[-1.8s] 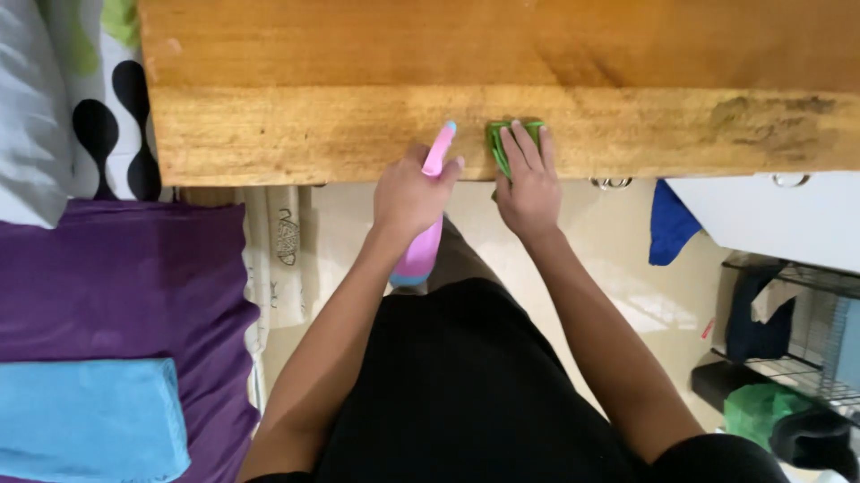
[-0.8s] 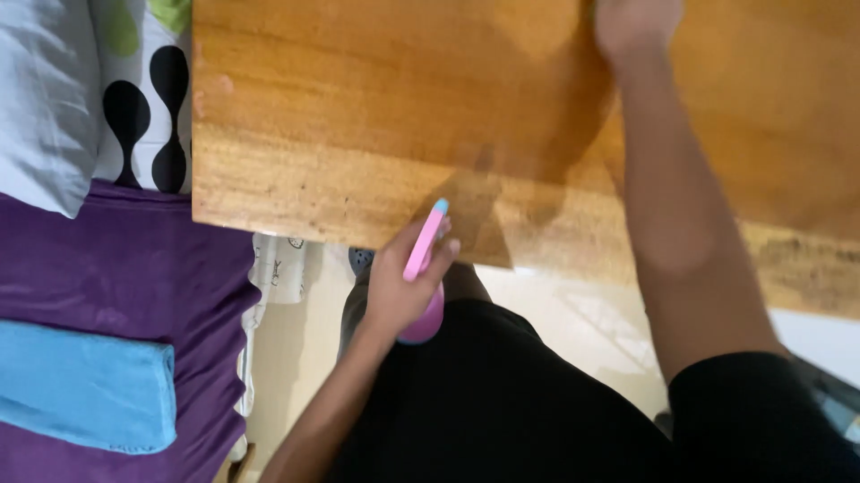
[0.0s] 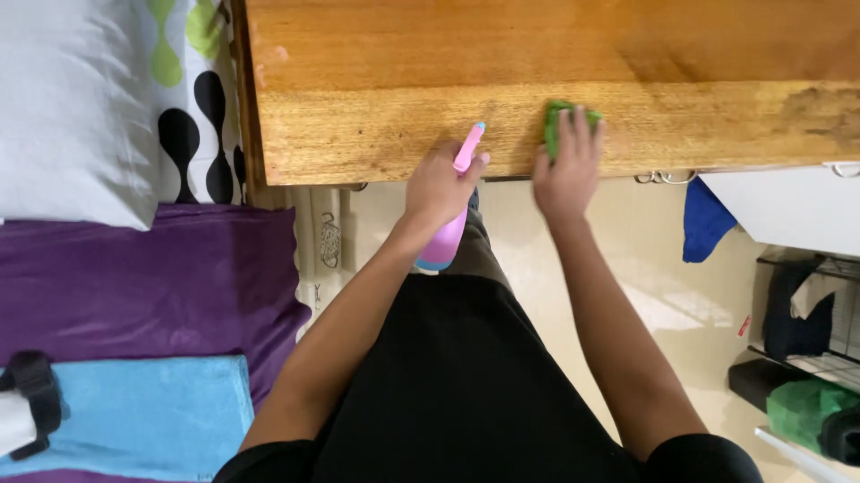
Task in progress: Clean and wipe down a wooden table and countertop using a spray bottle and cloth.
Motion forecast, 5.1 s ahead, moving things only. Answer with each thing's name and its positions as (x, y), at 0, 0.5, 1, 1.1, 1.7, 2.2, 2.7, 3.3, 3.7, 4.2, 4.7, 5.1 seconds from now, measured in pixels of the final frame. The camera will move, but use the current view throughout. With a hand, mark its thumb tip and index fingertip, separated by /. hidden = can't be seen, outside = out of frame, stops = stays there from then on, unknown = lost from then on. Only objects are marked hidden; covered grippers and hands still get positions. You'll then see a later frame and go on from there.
pink spray bottle: (449, 208) (433, 210) (404, 238) (394, 236) (354, 214) (336, 208) (244, 207) (344, 236) (240, 315) (309, 276) (284, 290) (317, 240)
green cloth: (568, 127) outside (465, 54) (457, 129) outside outside outside outside outside (580, 100) (315, 129) (478, 130)
left hand: (481, 155)/(468, 160) (456, 159)/(449, 153) (417, 192)/(407, 178) (408, 192)/(402, 180) (357, 170)/(354, 166) (328, 172)/(323, 168) (255, 175)/(254, 161) (338, 199)/(336, 191) (238, 277)/(242, 269) (309, 237)/(310, 228) (283, 257)/(284, 244) (330, 210)/(328, 192)
right hand: (543, 149)/(558, 114) outside (466, 85)/(473, 27) (469, 151)/(467, 107) outside outside outside outside (386, 11)/outside (561, 132)/(572, 97) (341, 165)/(322, 127) (472, 166)/(477, 130)

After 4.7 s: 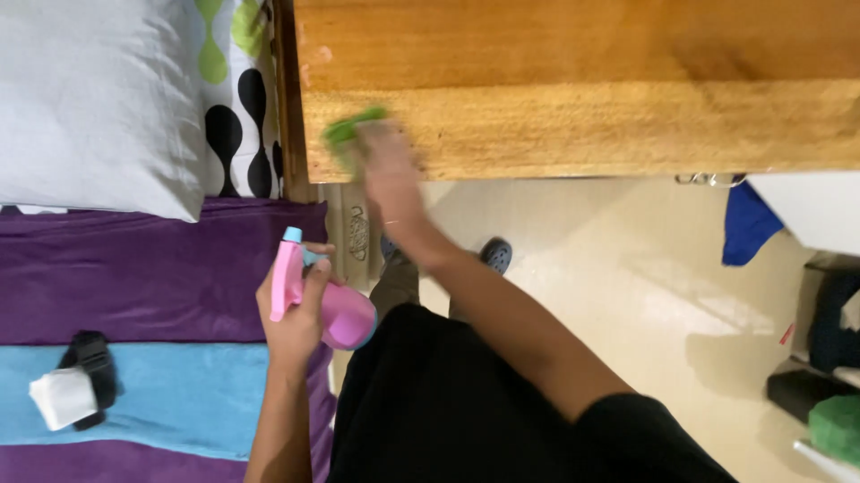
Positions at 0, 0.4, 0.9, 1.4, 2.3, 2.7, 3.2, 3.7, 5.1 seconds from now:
pink spray bottle: (327, 299) (360, 253) (656, 277) (846, 169) outside outside outside outside (743, 262)
green cloth: (356, 138) (518, 141) (814, 149) outside outside outside outside outside outside
left hand: (327, 267)/(328, 254) (373, 224)/(371, 206) (677, 249)/(679, 230) outside outside outside outside outside (746, 213)/(726, 201)
right hand: (379, 174)/(363, 137) (509, 176)/(516, 141) (783, 165)/(824, 137) outside outside outside outside outside outside

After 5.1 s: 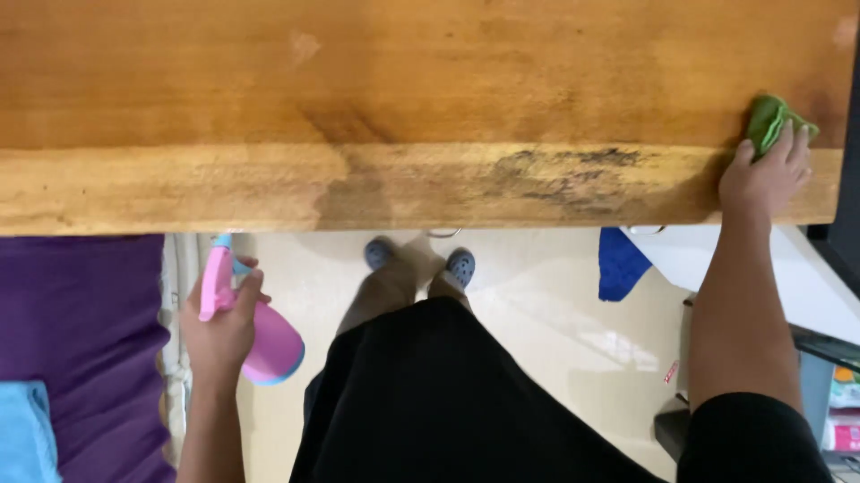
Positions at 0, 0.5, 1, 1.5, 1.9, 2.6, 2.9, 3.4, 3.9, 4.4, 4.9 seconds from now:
pink spray bottle: (253, 322) (55, 359) (6, 283) outside outside outside outside outside outside outside outside
green cloth: (775, 125) (156, 168) (554, 110) (250, 9) outside outside (303, 31) (133, 188) (63, 158) (217, 171) (246, 184)
left hand: (256, 273)/(249, 260) (51, 316)/(49, 303) (6, 236)/(5, 221) outside outside outside outside outside outside outside (3, 195)/(4, 168)
right hand: (743, 146)/(787, 118) (191, 199)/(168, 165) (531, 136)/(563, 117) (240, 51)/(245, 12) (332, 5)/outside outside (284, 60)/(311, 44) (156, 228)/(130, 190) (71, 191)/(76, 167) (217, 196)/(218, 171) (273, 207)/(265, 178)

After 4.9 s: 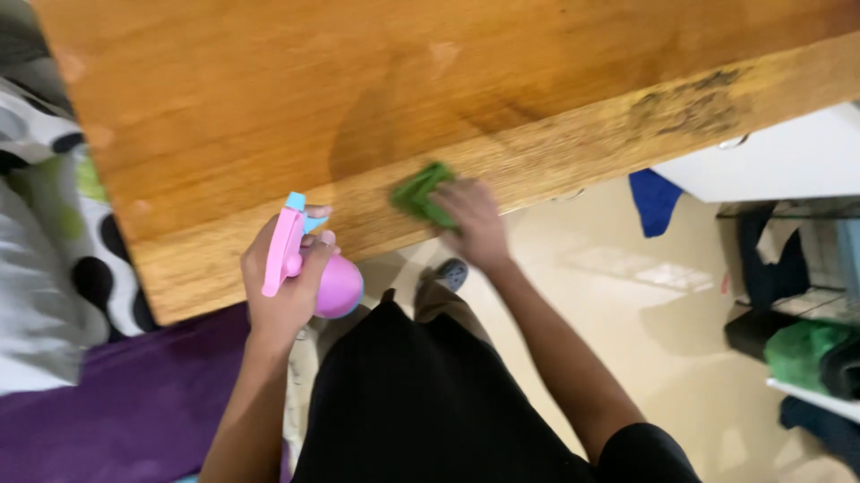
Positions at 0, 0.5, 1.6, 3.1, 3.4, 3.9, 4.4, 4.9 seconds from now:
pink spray bottle: (316, 271) (357, 236) (647, 167) (306, 472) (278, 445) (192, 409) (59, 408) (52, 410)
green cloth: (426, 196) (616, 99) outside (463, 30) outside (88, 67) (119, 273) (139, 229)
left hand: (323, 241)/(317, 216) (360, 210)/(344, 185) (636, 140)/(613, 127) (288, 447)/(266, 437) (262, 423)/(234, 420) (186, 388)/(158, 383) (60, 383)/(34, 369) (50, 381)/(24, 371)
right hand: (453, 210)/(447, 184) (581, 133)/(609, 108) outside (440, 64)/(460, 18) (293, 30)/outside (147, 103)/(99, 70) (192, 294)/(159, 276) (62, 33)/(16, 8)

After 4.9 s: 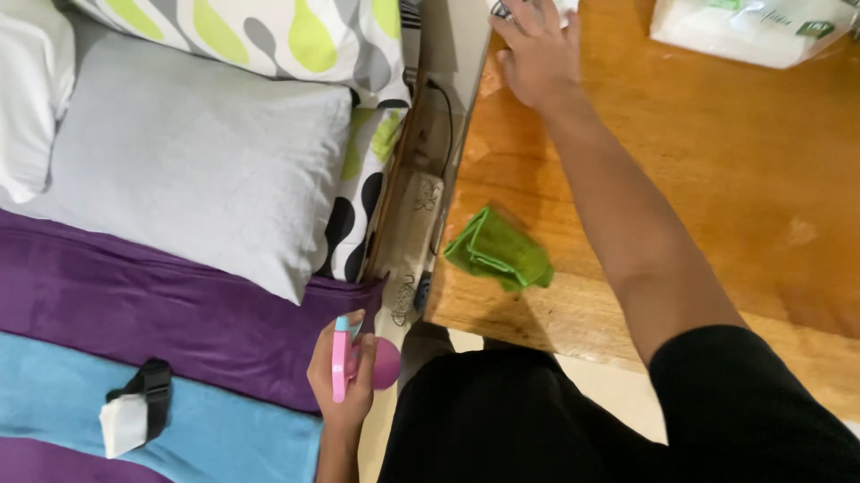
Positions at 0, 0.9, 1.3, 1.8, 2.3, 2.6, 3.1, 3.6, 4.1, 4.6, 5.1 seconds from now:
pink spray bottle: (365, 361) (365, 326) (410, 318) (579, 417) outside outside outside outside outside outside outside
green cloth: (499, 250) (485, 269) (505, 324) outside outside outside outside outside outside stops
white router wrapped in black cable: (532, 8) outside stops
left hand: (370, 334)/(357, 315) (379, 314)/(374, 292) (453, 339)/(458, 320) outside outside outside outside outside outside outside outside
right hand: (512, 48)/(500, 16) (462, 294)/(468, 259) (491, 345)/(501, 315) outside outside outside outside outside outside outside outside

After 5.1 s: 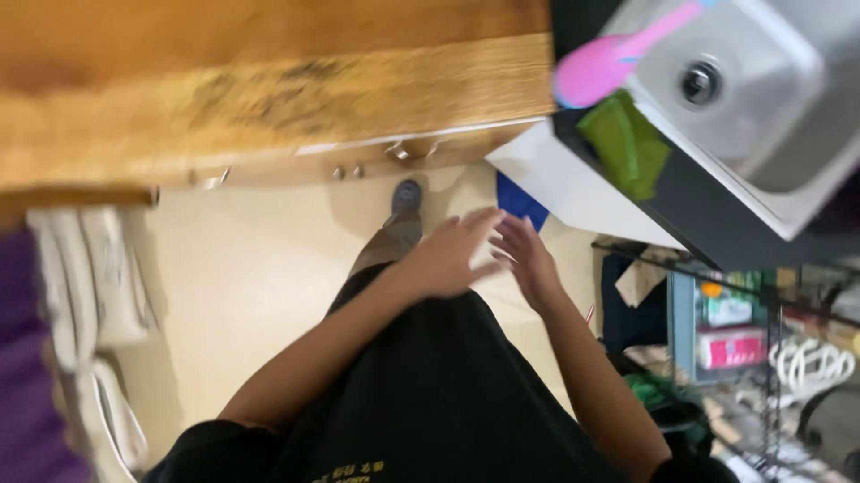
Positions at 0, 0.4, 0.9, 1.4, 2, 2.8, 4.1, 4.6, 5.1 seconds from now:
left hand: (500, 256)/(493, 200) (246, 270)/(270, 202) (77, 252)/(62, 207) outside outside outside outside outside outside
right hand: (527, 224)/(501, 219) (364, 172)/(341, 172) (52, 157)/(54, 149) outside outside outside outside outside unknown

